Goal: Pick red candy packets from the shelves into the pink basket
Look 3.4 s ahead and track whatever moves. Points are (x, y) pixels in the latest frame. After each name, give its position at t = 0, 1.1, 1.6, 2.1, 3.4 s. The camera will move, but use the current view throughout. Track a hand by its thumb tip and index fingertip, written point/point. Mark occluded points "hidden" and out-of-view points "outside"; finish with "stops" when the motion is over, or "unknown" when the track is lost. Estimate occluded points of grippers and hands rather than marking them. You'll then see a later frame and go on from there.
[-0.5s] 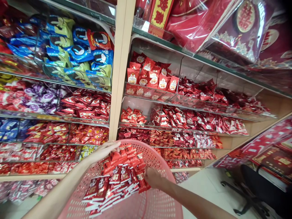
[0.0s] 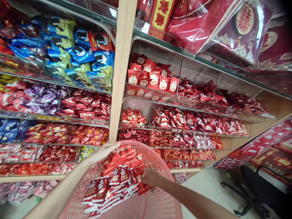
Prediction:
pink plastic basket: (125, 186) (124, 187) (124, 185) (125, 182) (125, 177)

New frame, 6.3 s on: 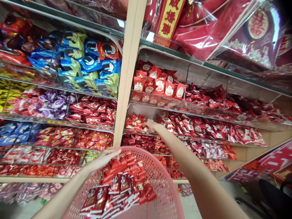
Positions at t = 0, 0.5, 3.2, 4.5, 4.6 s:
pink plastic basket: (128, 190) (127, 194) (127, 198) (132, 178) (132, 179)
red candy packet: (145, 128) (151, 125) hidden hidden hidden
right hand: (150, 130)/(143, 128) (156, 127)/(153, 122) unknown

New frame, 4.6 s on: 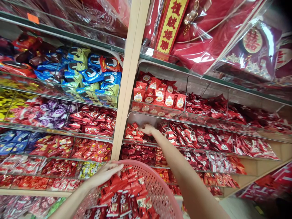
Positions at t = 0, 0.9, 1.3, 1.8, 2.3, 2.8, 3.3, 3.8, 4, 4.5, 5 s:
pink plastic basket: (130, 197) (127, 198) (129, 202) (128, 209) (126, 214) outside outside outside outside outside outside
red candy packet: hidden (137, 128) (144, 123) (142, 154) (128, 168) (128, 169) (129, 168) (131, 170) (147, 182) (152, 205) hidden
right hand: (137, 129)/(142, 128) (136, 130)/(136, 128) (141, 125)/(142, 122) (141, 150)/(139, 151) (133, 165)/(138, 169) (137, 165)/(136, 172) (136, 170)/(138, 161) (132, 180)/(132, 159) (147, 187)/(148, 168) (157, 207)/(154, 189) (152, 169)/(155, 166)

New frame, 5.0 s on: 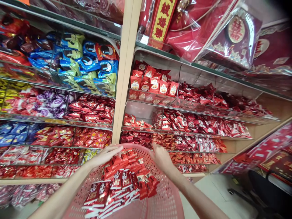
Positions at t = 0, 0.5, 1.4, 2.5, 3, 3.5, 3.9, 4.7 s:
pink plastic basket: (127, 188) (130, 180) (135, 184) (159, 198) (157, 189) (144, 176) (143, 174) (141, 171)
red candy packet: hidden (147, 124) (152, 130) (165, 170) hidden hidden hidden hidden
left hand: (122, 148)/(120, 158) (120, 148)/(120, 158) (128, 148)/(127, 159) (149, 156)/(147, 166) (146, 154)/(143, 165) (139, 151)/(136, 162) (137, 150)/(134, 161) (133, 148)/(131, 159)
right hand: (149, 149)/(151, 148) (146, 126)/(147, 123) (154, 127)/(152, 126) (169, 168)/(164, 167) (155, 124)/(151, 122) (138, 119)/(142, 122) (138, 119)/(142, 122) (126, 126)/(129, 112)

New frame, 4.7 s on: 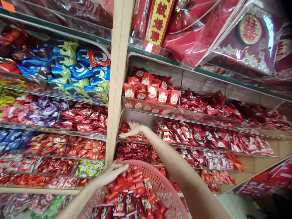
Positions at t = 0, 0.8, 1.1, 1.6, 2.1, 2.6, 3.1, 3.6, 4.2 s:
pink plastic basket: (134, 196) (131, 196) (130, 196) (132, 198) (132, 200) (132, 203) (133, 212) outside outside
red candy packet: hidden hidden hidden (145, 133) (146, 135) (149, 131) (153, 165) (160, 190) (169, 205)

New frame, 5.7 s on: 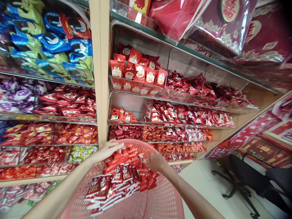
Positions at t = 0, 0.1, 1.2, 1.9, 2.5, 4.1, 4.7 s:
pink plastic basket: (126, 185) (127, 184) (129, 184) (129, 184) (130, 183) (132, 182) (133, 180)
red candy packet: (147, 164) (146, 165) hidden (149, 162) (154, 167) (146, 155) (145, 156)
right hand: (146, 164)/(148, 162) (144, 164)/(149, 162) (137, 168)/(143, 166) (150, 168)/(146, 153) (154, 155)/(151, 160) (147, 156)/(146, 150) (149, 156)/(146, 157)

